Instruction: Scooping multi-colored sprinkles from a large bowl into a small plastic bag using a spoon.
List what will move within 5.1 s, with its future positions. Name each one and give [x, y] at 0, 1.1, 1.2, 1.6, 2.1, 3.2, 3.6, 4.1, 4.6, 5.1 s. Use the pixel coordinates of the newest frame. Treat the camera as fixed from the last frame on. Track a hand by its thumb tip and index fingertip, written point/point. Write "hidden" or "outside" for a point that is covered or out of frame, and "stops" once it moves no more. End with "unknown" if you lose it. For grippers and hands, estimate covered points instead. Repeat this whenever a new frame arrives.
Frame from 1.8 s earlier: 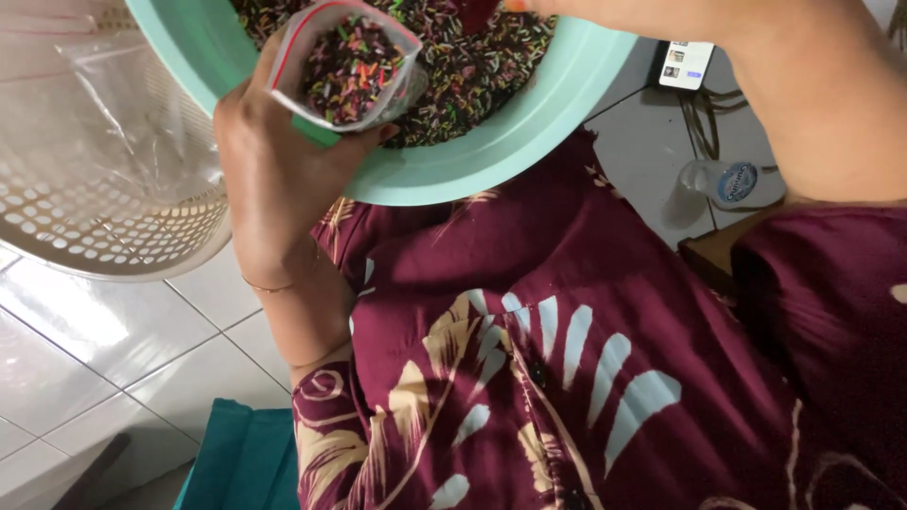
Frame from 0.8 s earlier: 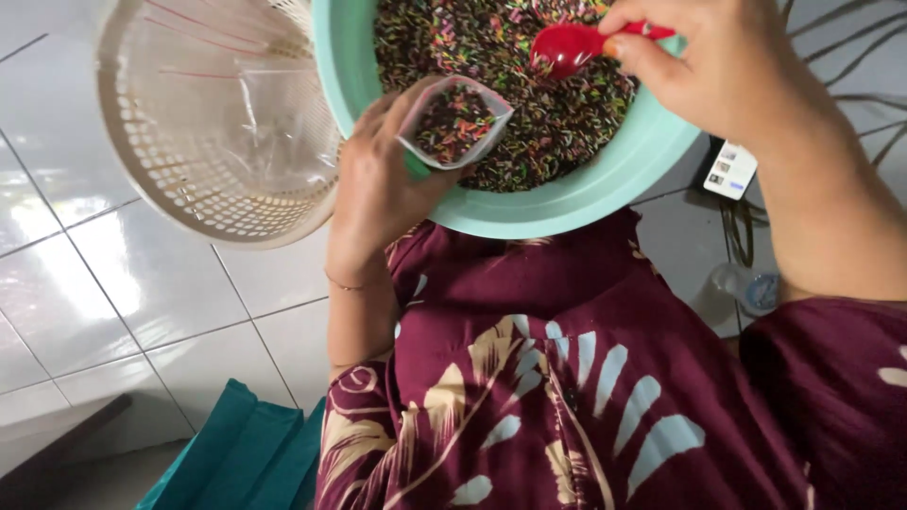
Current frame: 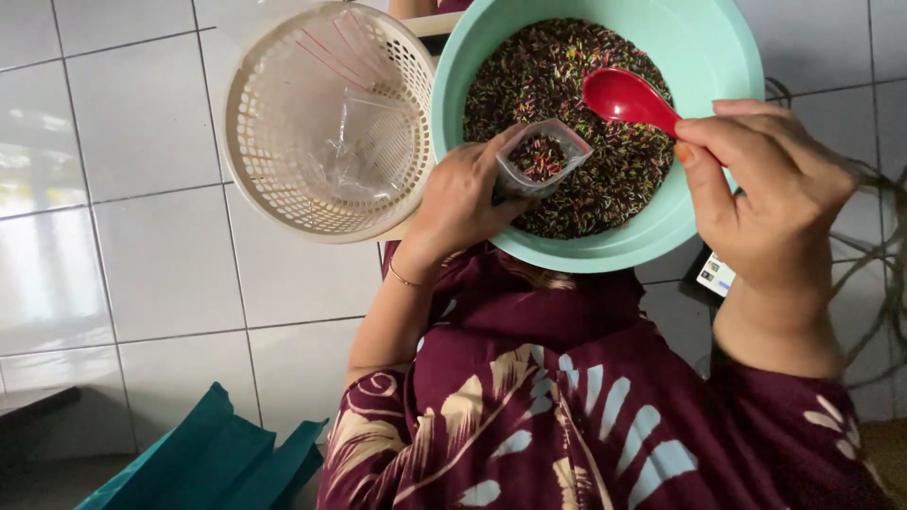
red plastic spoon: [649, 109] [643, 111] [651, 98] [621, 112] [637, 101] [618, 114] [637, 105] [633, 109] [621, 123] [657, 106]
right hand: [688, 131]/[687, 126] [679, 143]/[698, 131] [687, 119]/[693, 119] [631, 122]/[628, 111] [670, 108]/[672, 98] [637, 121]/[636, 111] [660, 112]/[663, 102] [661, 127]/[665, 121] [631, 129]/[630, 120] [691, 114]/[694, 109]

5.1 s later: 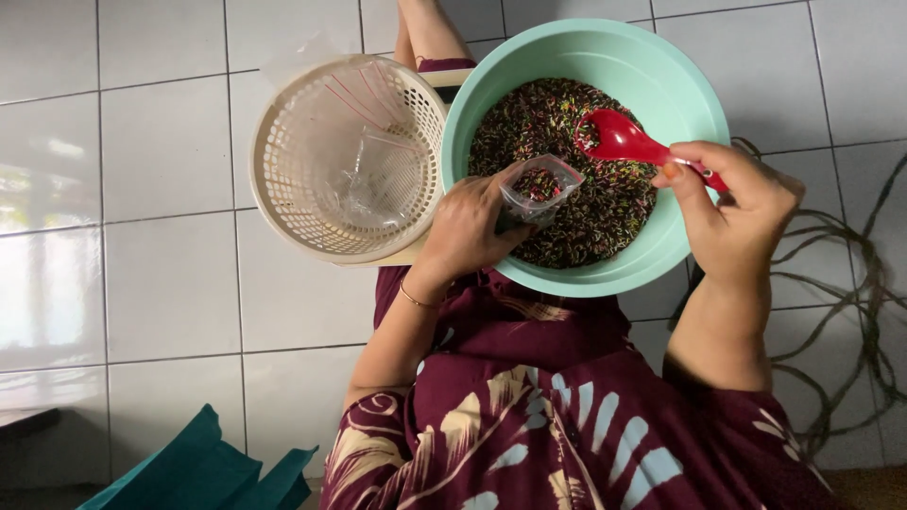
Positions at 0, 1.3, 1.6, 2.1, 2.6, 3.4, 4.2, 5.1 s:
red plastic spoon: [641, 147] [635, 156] [632, 155] [610, 170] [617, 166] [600, 165] [631, 146] [650, 160]
left hand: [533, 226]/[523, 164] [537, 225]/[524, 162] [537, 226]/[524, 163] [522, 234]/[525, 163] [535, 226]/[524, 161] [533, 225]/[522, 162] [533, 225]/[524, 160] [554, 217]/[542, 151]
right hand: [670, 155]/[672, 151] [664, 168]/[669, 159] [654, 166]/[653, 161] [617, 174]/[617, 165] [634, 168]/[636, 158] [607, 175]/[605, 161] [655, 161]/[658, 159] [675, 161]/[677, 156]

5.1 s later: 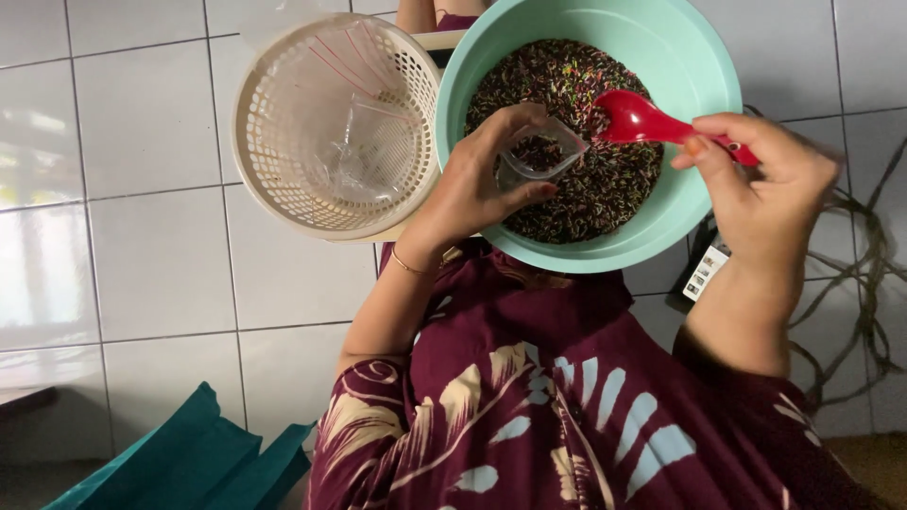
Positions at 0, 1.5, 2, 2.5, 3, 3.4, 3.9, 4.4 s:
red plastic spoon: [662, 127] [631, 129] [619, 135] [647, 115] [615, 137] [633, 134] [637, 108] [609, 133]
left hand: [557, 191]/[546, 118] [527, 189]/[528, 130] [544, 209]/[538, 93] [551, 204]/[532, 82] [535, 194]/[503, 75] [531, 194]/[503, 81] [523, 190]/[504, 83] [520, 193]/[493, 87]
right hand: [690, 129]/[691, 123] [643, 131]/[644, 122] [632, 132]/[633, 129] [677, 129]/[685, 123] [619, 148]/[621, 132] [654, 134]/[654, 123] [656, 117]/[659, 113] [615, 141]/[616, 122]

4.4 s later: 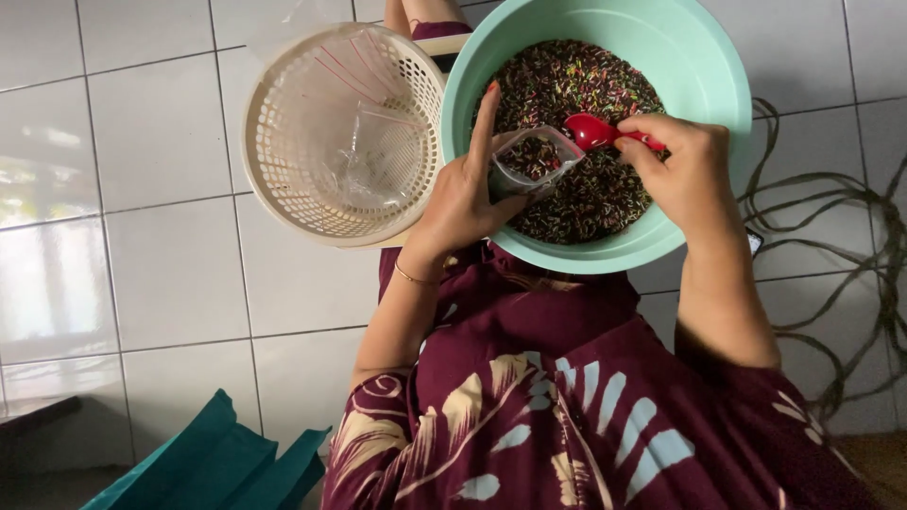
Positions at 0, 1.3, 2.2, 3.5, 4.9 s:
red plastic spoon: [611, 135] [606, 125] [647, 100] [628, 115] [646, 98]
left hand: [523, 198]/[492, 94] [530, 198]/[495, 98] [543, 194]/[497, 101] stops
right hand: [617, 142]/[618, 124] [617, 134]/[611, 132] [675, 115]/[678, 112] [648, 117]/[642, 113] [685, 117]/[680, 116]

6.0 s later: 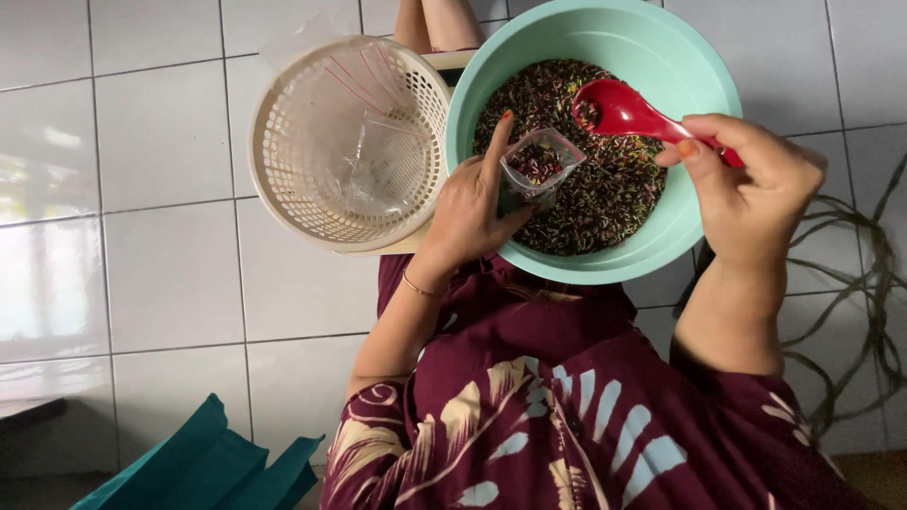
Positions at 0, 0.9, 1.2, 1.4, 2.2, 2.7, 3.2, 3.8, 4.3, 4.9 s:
red plastic spoon: [648, 122] [608, 148] [635, 141] [652, 132] [580, 141] [615, 114] [621, 140] [645, 121] [622, 131] [638, 132]
right hand: [682, 134]/[683, 124] [616, 154]/[612, 146] [660, 148]/[656, 135] [678, 137]/[679, 127] [593, 157]/[571, 149] [632, 121]/[626, 113] [631, 141]/[628, 132] [678, 129]/[681, 121] [630, 140]/[627, 127] [662, 130]/[662, 123]

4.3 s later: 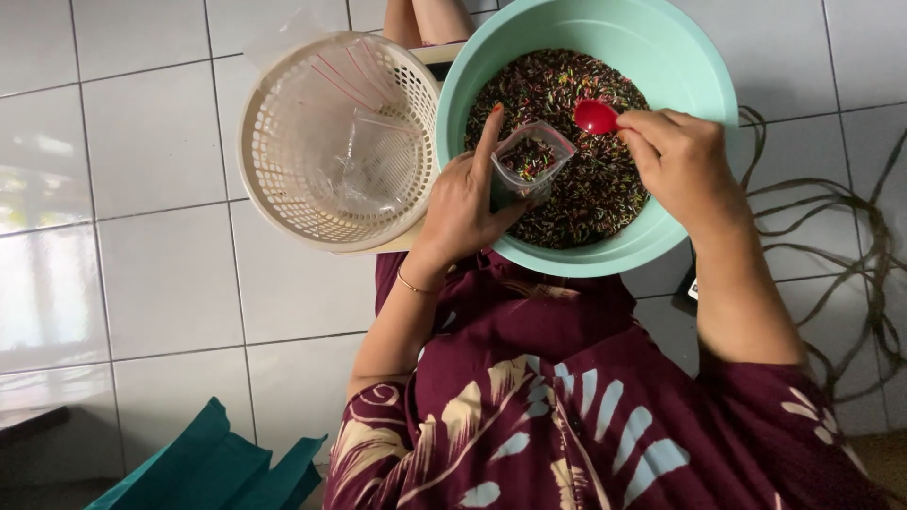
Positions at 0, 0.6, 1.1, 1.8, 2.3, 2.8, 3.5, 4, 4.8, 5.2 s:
red plastic spoon: [612, 122] [628, 123] [620, 116] [619, 123] [625, 105] [596, 135] [618, 118] [622, 101] [605, 132] [619, 117]
right hand: [621, 131]/[617, 118] [653, 120]/[653, 113] [637, 120]/[640, 115] [642, 120]/[639, 113] [654, 120]/[654, 115] [607, 139]/[601, 133] [642, 118]/[638, 110] [653, 114]/[652, 113] [619, 135]/[615, 124] [645, 118]/[641, 109]

